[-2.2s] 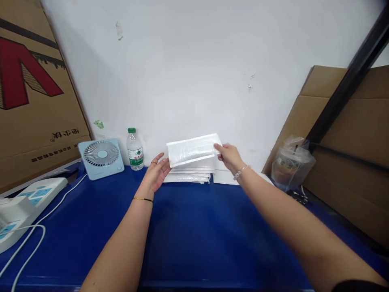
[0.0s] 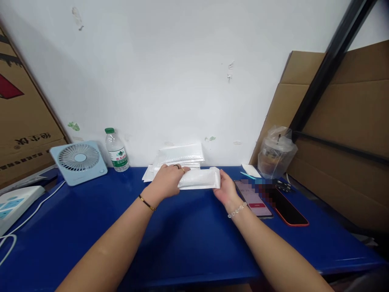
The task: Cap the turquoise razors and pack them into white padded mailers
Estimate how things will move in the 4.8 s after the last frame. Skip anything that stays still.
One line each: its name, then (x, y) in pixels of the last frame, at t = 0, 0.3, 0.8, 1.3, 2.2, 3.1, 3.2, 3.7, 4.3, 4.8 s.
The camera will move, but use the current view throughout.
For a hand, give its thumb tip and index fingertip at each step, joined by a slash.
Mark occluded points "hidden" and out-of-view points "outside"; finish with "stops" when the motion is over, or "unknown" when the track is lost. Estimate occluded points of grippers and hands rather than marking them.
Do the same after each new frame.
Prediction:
white padded mailer: (190, 178) (195, 170) (183, 176) (142, 200) (146, 191) (138, 199) stops
bunch of turquoise razors: hidden hidden (217, 187) (203, 200) stops
left hand: (177, 188)/(191, 170) (194, 178)/(203, 169) (172, 185)/(186, 167) (125, 220)/(139, 186) (163, 181)/(162, 177) (162, 204)/(161, 188) (172, 194)/(171, 184) (187, 186)/(187, 189) (193, 195)/(191, 195) (189, 190)/(188, 192)
right hand: (219, 169)/(213, 168) (213, 173)/(209, 172) (210, 172)/(211, 181) (208, 178)/(211, 188) (205, 181)/(202, 181) (211, 183)/(210, 186) (210, 184)/(209, 187) (211, 181)/(210, 182) (209, 188)/(209, 187) (212, 187)/(215, 188)

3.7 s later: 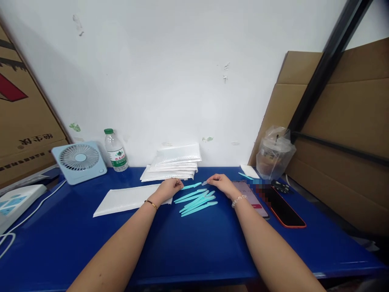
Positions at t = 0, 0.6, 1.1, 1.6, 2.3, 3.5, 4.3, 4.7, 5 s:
left hand: (183, 187)/(183, 190) (189, 195)/(187, 195) (185, 190)/(184, 192) (191, 197)/(188, 197) (186, 191)/(184, 192) (192, 192)/(191, 191) (197, 203)/(193, 203) (186, 193)/(185, 195) (195, 201)/(192, 200)
right hand: (207, 182)/(206, 183) (205, 189)/(206, 187) (208, 187)/(211, 189) (207, 192)/(208, 192) (211, 188)/(212, 188) (213, 197)/(215, 193) (212, 205)/(213, 202) (211, 192)/(214, 191) (212, 204)/(213, 202)

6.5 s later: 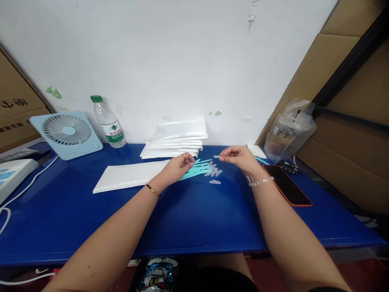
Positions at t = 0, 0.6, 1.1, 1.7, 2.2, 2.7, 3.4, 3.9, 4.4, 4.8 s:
left hand: (193, 164)/(193, 164) (191, 164)/(193, 162) (191, 164)/(193, 162) (197, 180)/(196, 179) (193, 176)/(191, 178) (192, 172)/(191, 173) (198, 179)/(196, 180) (191, 175)/(189, 176) (192, 175)/(189, 177) (193, 174)/(193, 169)
right hand: (221, 159)/(222, 155) (218, 153)/(219, 157) (216, 153)/(217, 157) (218, 183)/(216, 179) (222, 181)/(218, 177) (222, 175)/(219, 176) (213, 177)/(210, 179) (219, 177)/(216, 177) (213, 175)/(211, 177) (225, 171)/(219, 171)

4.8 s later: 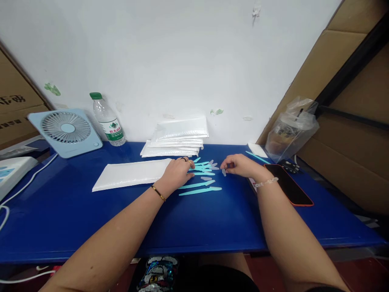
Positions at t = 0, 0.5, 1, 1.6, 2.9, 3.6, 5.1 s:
left hand: (194, 173)/(194, 168) (191, 171)/(190, 172) (192, 170)/(191, 172) (195, 174)/(192, 176) (195, 170)/(195, 168) (199, 174)/(199, 166) (191, 169)/(199, 167)
right hand: (226, 170)/(220, 170) (222, 174)/(219, 173) (217, 172)/(214, 173) (212, 175)/(209, 175) (216, 166)/(215, 166) (213, 166)/(211, 164) (209, 165)/(205, 166)

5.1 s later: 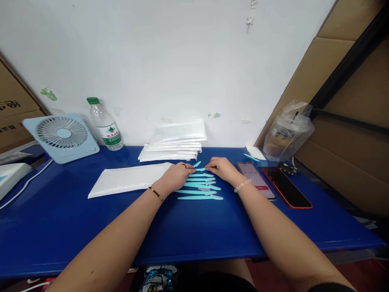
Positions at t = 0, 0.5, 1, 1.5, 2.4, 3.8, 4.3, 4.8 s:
white padded mailer: (130, 178) (130, 178) (130, 178) (130, 178) (130, 178) (137, 177) (161, 175) (159, 173)
bunch of turquoise razors: (200, 184) (200, 184) (200, 184) (200, 184) (201, 188) (201, 173) (204, 167) (202, 162)
clear razor cap: (205, 189) (203, 187) (209, 166) (207, 167) hidden hidden hidden hidden
left hand: (190, 173)/(198, 171) (184, 173)/(197, 173) (181, 171)/(198, 167) (183, 171)/(192, 169) (197, 201)/(197, 178) (165, 181)/(168, 166) (183, 184)/(190, 168) (180, 183)/(189, 162)
right hand: (207, 168)/(204, 170) (208, 187)/(206, 188) (214, 168)/(212, 169) (213, 166)/(209, 167) (214, 200)/(204, 177) (214, 177)/(210, 174) (213, 168)/(209, 166) (214, 159)/(210, 157)

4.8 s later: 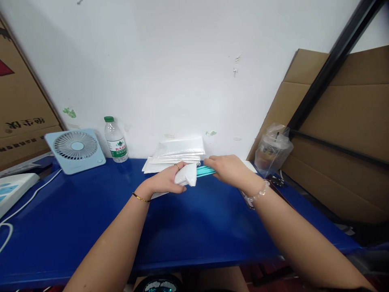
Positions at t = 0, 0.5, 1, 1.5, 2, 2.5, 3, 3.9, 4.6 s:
white padded mailer: (170, 181) (168, 169) (165, 167) (194, 219) (195, 220) (197, 225) (209, 216) (224, 146) (213, 164)
bunch of turquoise razors: (205, 171) (186, 150) hidden hidden hidden hidden hidden hidden hidden
left hand: (186, 190)/(192, 172) (183, 171)/(180, 149) (184, 164)/(161, 134) (194, 260)/(195, 254) (192, 242)/(188, 249) (200, 277)/(205, 262) (208, 240)/(213, 224) (185, 184)/(188, 182) (186, 186)/(188, 182)
right hand: (214, 170)/(210, 168) (187, 163)/(177, 145) (166, 151)/(175, 149) (212, 248)/(209, 250) (214, 245)/(213, 245) (209, 272)/(212, 262) (238, 225)/(229, 220) (239, 140)/(238, 140) (215, 147)/(216, 153)

